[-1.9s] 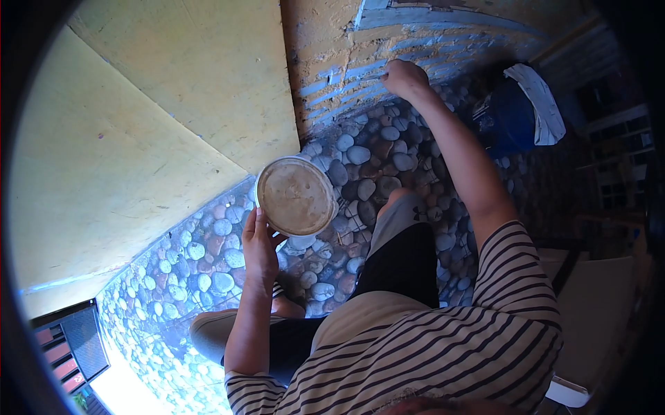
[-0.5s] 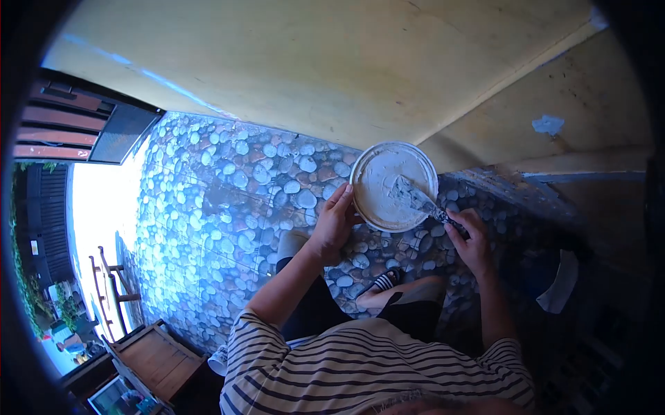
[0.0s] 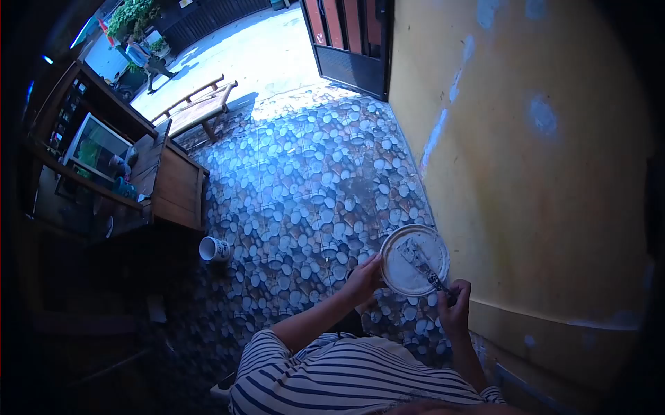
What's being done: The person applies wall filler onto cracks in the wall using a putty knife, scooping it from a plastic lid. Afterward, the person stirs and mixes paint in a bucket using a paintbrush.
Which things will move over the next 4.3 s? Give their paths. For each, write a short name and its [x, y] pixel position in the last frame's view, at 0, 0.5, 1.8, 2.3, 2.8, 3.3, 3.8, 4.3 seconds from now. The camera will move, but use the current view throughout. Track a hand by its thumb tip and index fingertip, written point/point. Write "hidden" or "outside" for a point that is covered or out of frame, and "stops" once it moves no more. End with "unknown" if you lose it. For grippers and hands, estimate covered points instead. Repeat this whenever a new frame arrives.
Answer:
round white plastic lid: [414, 260] [282, 206] [141, 273] [118, 271] [111, 258] [111, 234] [116, 221] [118, 214]
putty knife with dark handle: [425, 270] [302, 209] [151, 267] [127, 267] [119, 257] [119, 235] [124, 223] [122, 216]
left hand: [378, 257]/[388, 255] [255, 231]/[265, 223] [147, 298]/[150, 290] [121, 289]/[125, 282] [113, 274]/[115, 270] [111, 245]/[114, 243] [115, 227]/[119, 229] [115, 218]/[119, 223]
right hand: [439, 296]/[452, 289] [316, 206]/[324, 197] [150, 232]/[157, 240] [123, 249]/[125, 253] [115, 241]/[117, 245] [115, 222]/[118, 226] [118, 212]/[123, 217] [116, 208]/[121, 211]

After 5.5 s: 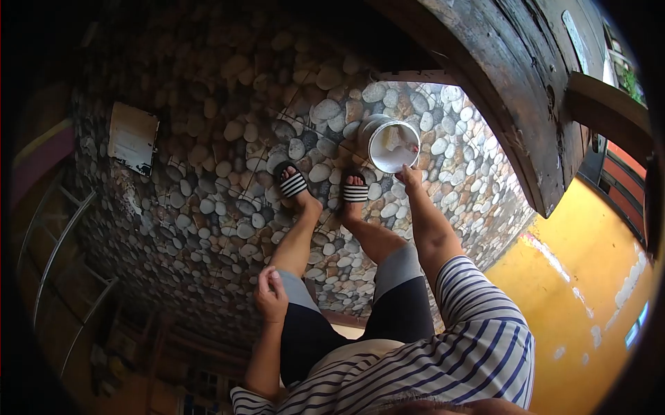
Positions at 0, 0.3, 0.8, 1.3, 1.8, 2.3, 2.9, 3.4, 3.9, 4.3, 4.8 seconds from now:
white paint bucket: [392, 145] [386, 145] [351, 303] outside hidden hidden hidden hidden hidden hidden hidden
paintbrush: [399, 142] [395, 144] [370, 257] outside hidden hidden hidden hidden hidden outside hidden
left hand: [275, 272]/[273, 268] [272, 270]/[269, 265] [300, 328]/[287, 295] outside unknown
right hand: [400, 161]/[401, 161] [398, 165]/[398, 169] [402, 288]/[401, 284] outside unknown

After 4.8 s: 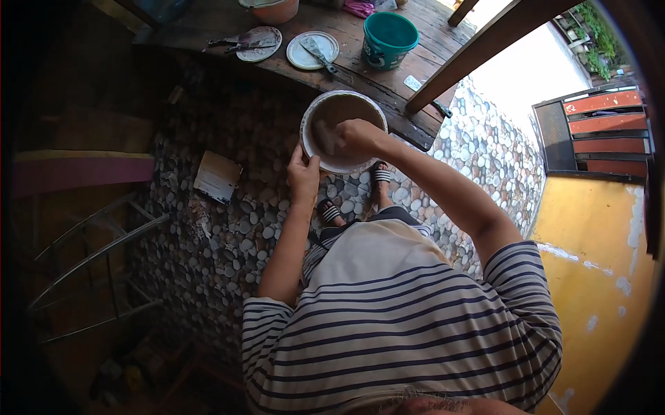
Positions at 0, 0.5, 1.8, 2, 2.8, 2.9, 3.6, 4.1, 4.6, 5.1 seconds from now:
white paint bucket: [344, 132] [366, 110] [390, 93] [392, 94] [380, 118] [382, 127] [442, 166] [504, 181] [522, 176] [536, 144]
paintbrush: [330, 137] [351, 118] [396, 90] [391, 103] [393, 121] [395, 131] [432, 160] [522, 183] [549, 185] [562, 144]
left hand: [318, 156]/[310, 138] [336, 126]/[329, 106] [368, 108]/[356, 90] [370, 109]/[359, 90] [354, 135]/[348, 115] [356, 143]/[349, 122] [418, 178]/[411, 155] [489, 188]/[486, 170] [511, 175]/[506, 167] [526, 140]/[522, 134]
right hand: [339, 140]/[344, 138] [362, 124]/[365, 121] [396, 107]/[396, 110] [390, 106]/[394, 110] [407, 129]/[405, 122] [407, 141]/[407, 132] [440, 174]/[438, 172] [525, 196]/[523, 192] [552, 198]/[550, 196] [568, 159]/[566, 158]

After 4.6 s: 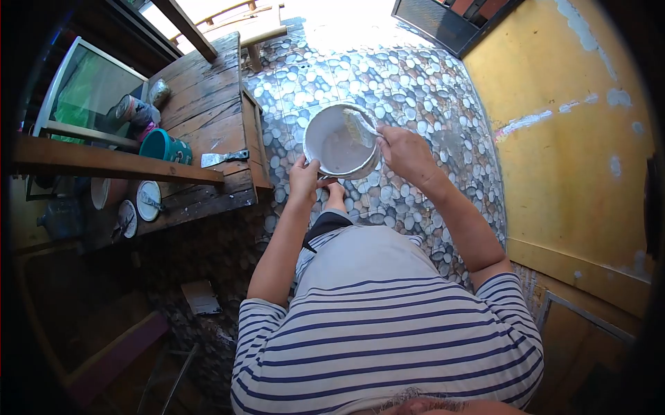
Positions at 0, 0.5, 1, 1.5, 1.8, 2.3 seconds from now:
white paint bucket: [343, 141] [343, 81] [310, 47] [325, 2] outside outside
paintbrush: [364, 128] [356, 52] [326, 20] outside outside outside
left hand: [320, 160]/[317, 151] [321, 95]/[320, 90] [294, 58]/[290, 55] [311, 8]/[305, 8] outside outside
right hand: [380, 138]/[382, 135] [376, 59]/[378, 59] [346, 26]/[346, 25] outside outside outside

